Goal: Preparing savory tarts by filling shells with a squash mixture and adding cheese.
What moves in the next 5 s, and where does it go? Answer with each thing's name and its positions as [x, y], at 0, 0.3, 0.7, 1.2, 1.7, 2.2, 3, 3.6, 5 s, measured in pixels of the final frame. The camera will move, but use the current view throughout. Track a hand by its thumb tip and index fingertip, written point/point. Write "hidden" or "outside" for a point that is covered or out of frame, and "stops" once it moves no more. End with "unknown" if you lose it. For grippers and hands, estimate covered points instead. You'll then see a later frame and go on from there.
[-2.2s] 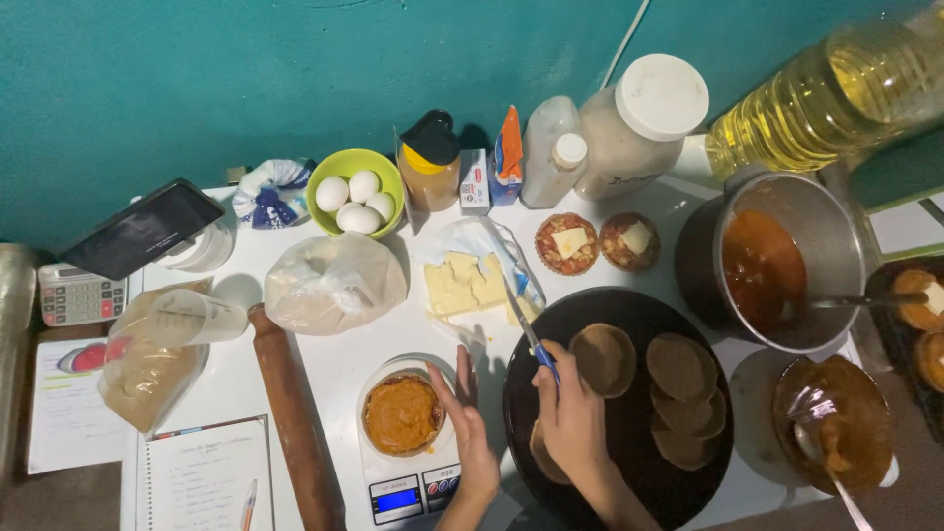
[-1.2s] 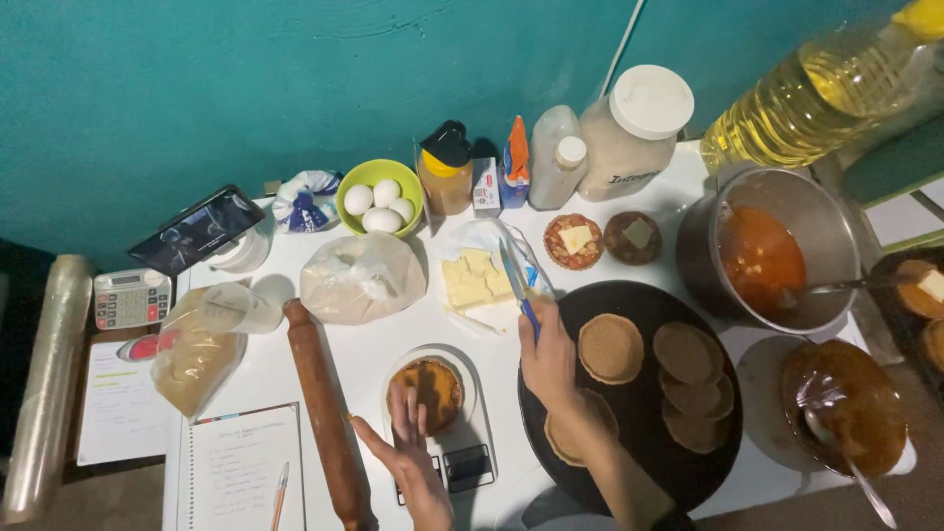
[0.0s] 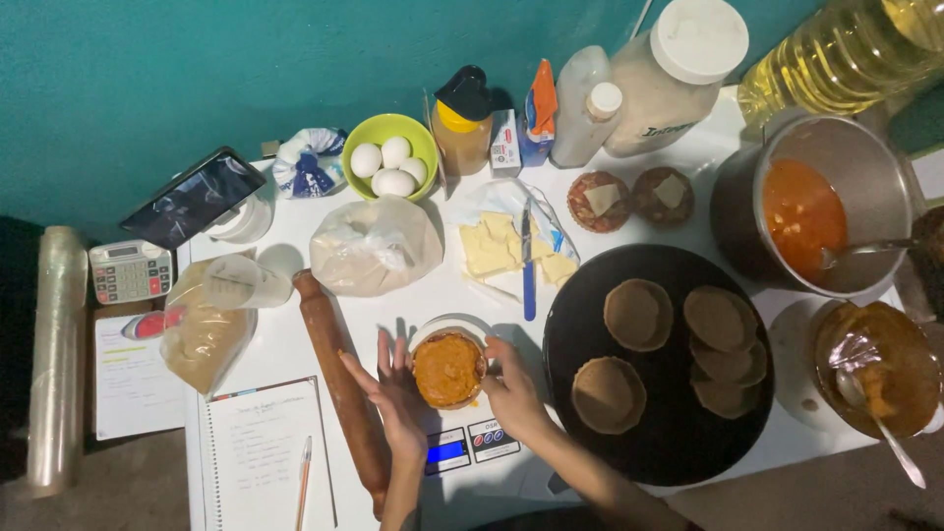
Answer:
squash-filled tart without cheese: [447, 369] [449, 368] [456, 372] [527, 379] [750, 428] outside outside [943, 343] outside
left hand: [373, 393]/[343, 351] [370, 395]/[346, 354] [362, 400]/[340, 357] [453, 404]/[443, 343] [767, 457]/[736, 382] outside outside outside outside
right hand: [486, 379]/[487, 341] [490, 377]/[494, 336] [498, 358]/[490, 337] [578, 376]/[566, 357] [824, 447]/[795, 416] outside outside outside outside

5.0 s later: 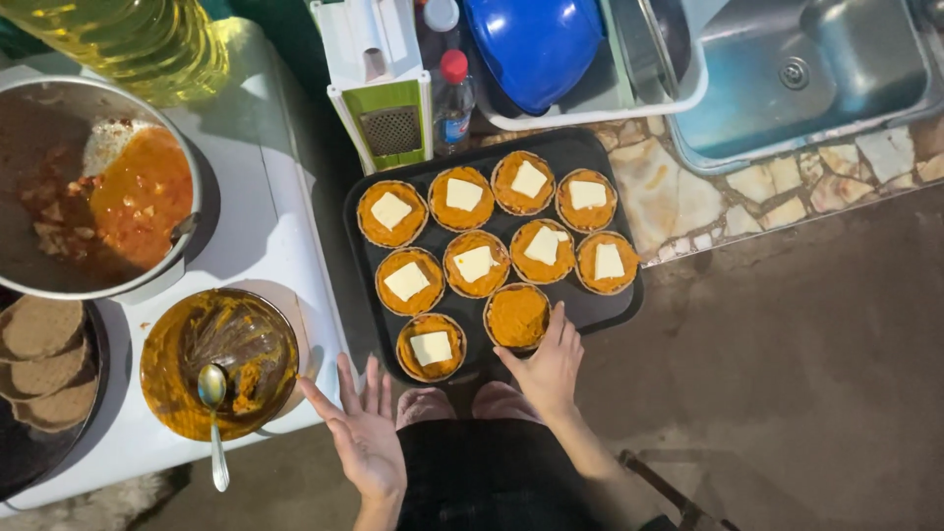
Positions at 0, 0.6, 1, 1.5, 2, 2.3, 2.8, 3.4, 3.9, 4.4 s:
left hand: [328, 418]/[298, 378] [271, 392]/[316, 339] [258, 381]/[306, 315] [536, 301]/[536, 248] [728, 187]/[733, 161] [818, 94]/[819, 65] [878, 73]/[866, 48] [837, 49]/[831, 32] [793, 40]/[786, 34] [847, 6]/[813, 16]
right hand: [497, 348]/[562, 302] [542, 350]/[603, 323] [639, 379]/[677, 361] [879, 347]/[908, 349] outside outside outside outside [787, 18]/[775, 34] [791, 3]/[766, 23]

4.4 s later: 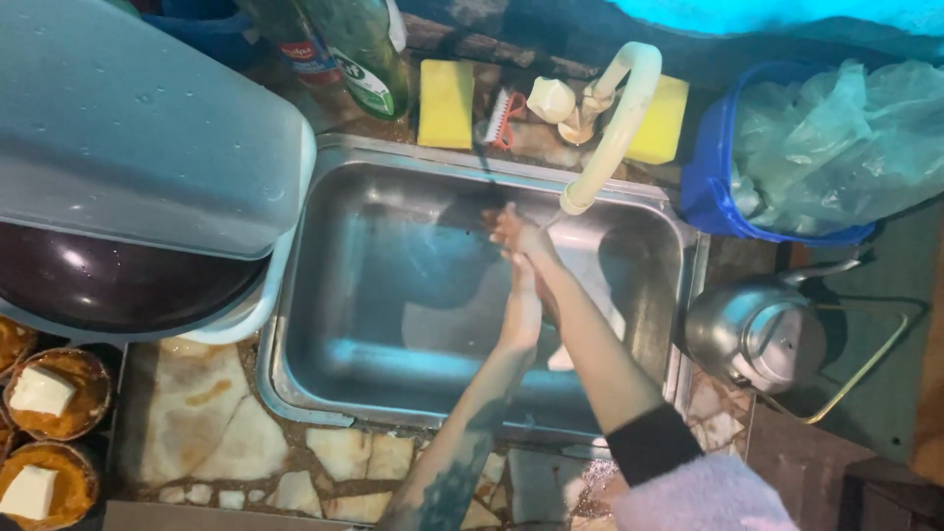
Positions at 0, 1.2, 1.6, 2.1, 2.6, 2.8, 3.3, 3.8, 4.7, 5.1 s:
left hand: [514, 262]/[518, 243] [543, 268]/[535, 233] [530, 241]/[542, 254] [524, 279]/[520, 257] [555, 260]/[528, 219] [571, 305]/[561, 250] [554, 290]/[547, 248] [529, 245]/[536, 253] [551, 284]/[554, 258] [565, 268]/[558, 244]
right hand: [513, 211]/[489, 218] [522, 218]/[492, 246] [525, 248]/[524, 252] [535, 216]/[526, 235] [523, 274]/[518, 255] [524, 254]/[543, 260] [534, 195]/[519, 220] [556, 255]/[531, 273] [543, 247]/[525, 241] [564, 231]/[534, 244]

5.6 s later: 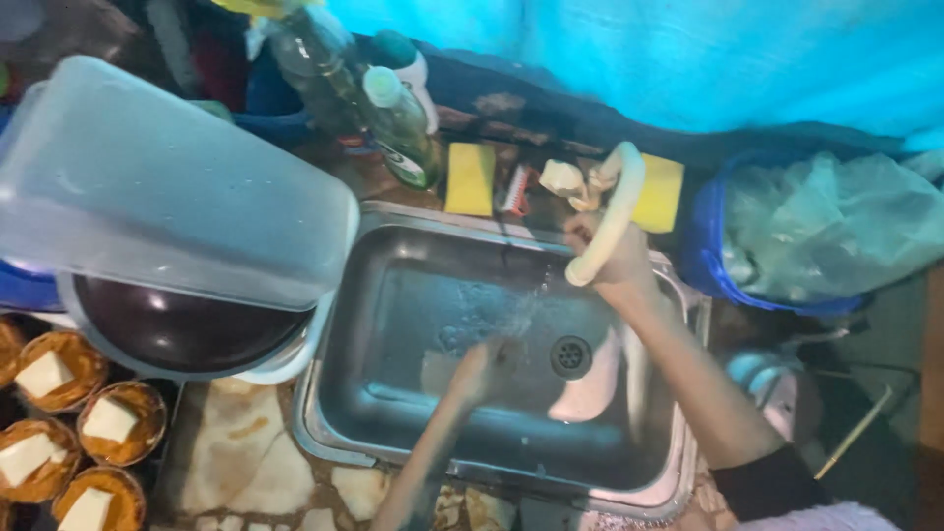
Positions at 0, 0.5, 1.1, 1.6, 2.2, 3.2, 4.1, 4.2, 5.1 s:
cream faucet knob: [561, 177] [552, 144] [572, 173] [572, 173] [572, 173] hidden hidden hidden hidden
left hand: [515, 363]/[519, 344] [446, 399]/[456, 364] [450, 418]/[424, 377] [491, 469]/[466, 446] [497, 444]/[459, 387] [404, 495]/[413, 474] outside outside outside
right hand: [569, 246]/[572, 231] [542, 167]/[566, 150] [519, 442]/[544, 406] [516, 486]/[524, 462] [550, 486]/[559, 445] outside unknown

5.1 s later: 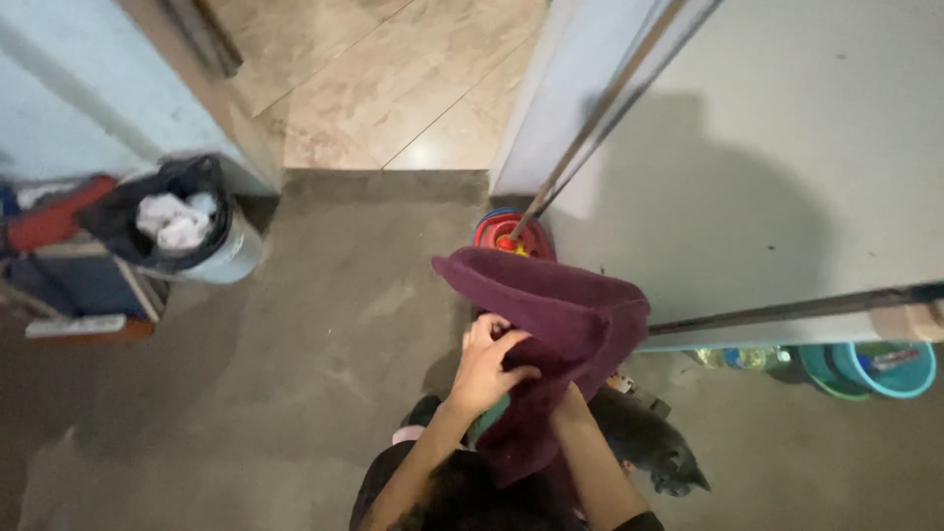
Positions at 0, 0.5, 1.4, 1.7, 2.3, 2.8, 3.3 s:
purple towel: [553, 332] [509, 351] [501, 350] [504, 362] [506, 340] [494, 354] [501, 366]
left hand: [535, 372]/[525, 333] [470, 310]/[493, 316] [481, 313]/[477, 301] [498, 353]/[507, 313] [461, 310]/[474, 307] [466, 348]/[466, 320] [453, 331]/[461, 343]
right hand: [522, 313]/[510, 302] [495, 315]/[480, 306] [490, 295]/[471, 319] [502, 289]/[470, 299] [469, 314]/[470, 301] [509, 309]/[488, 301] [463, 325]/[488, 324]

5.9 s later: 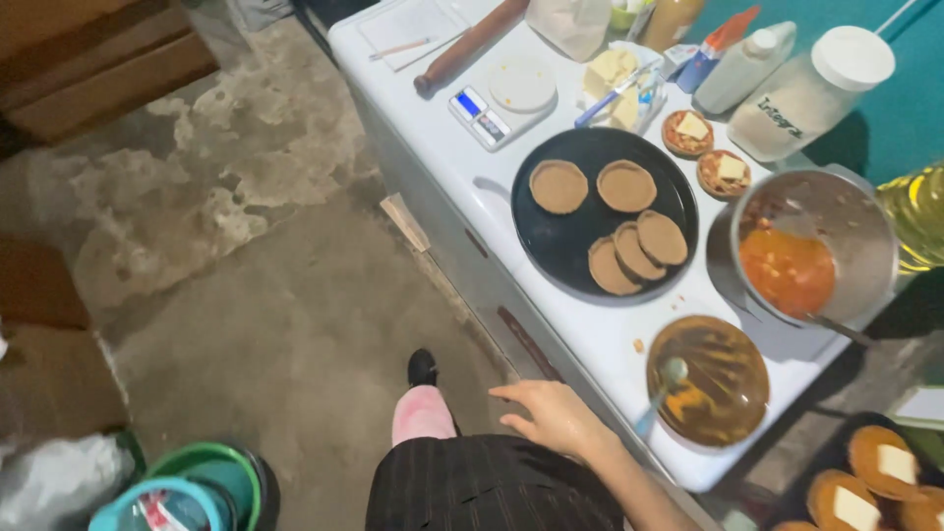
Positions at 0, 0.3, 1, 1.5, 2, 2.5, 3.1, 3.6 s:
empty tart shell: [627, 186] [627, 186] [592, 187] [550, 147] [527, 148] [525, 148] [519, 137] [500, 176]
empty tart shell: [558, 186] [558, 186] [558, 186] [558, 186] [520, 178] [520, 177] [513, 170] [497, 213]
stack of three empty tart shells: [637, 251] [637, 251] [637, 251] [637, 251] [586, 241] [579, 226] [561, 233] [577, 175]
right hand: [503, 424]/[492, 396] [486, 330]/[485, 310] [611, 203]/[637, 195] [571, 184]/[575, 181] [599, 270]/[613, 220] [557, 263]/[595, 216] [525, 266]/[578, 227] [538, 207]/[607, 187]

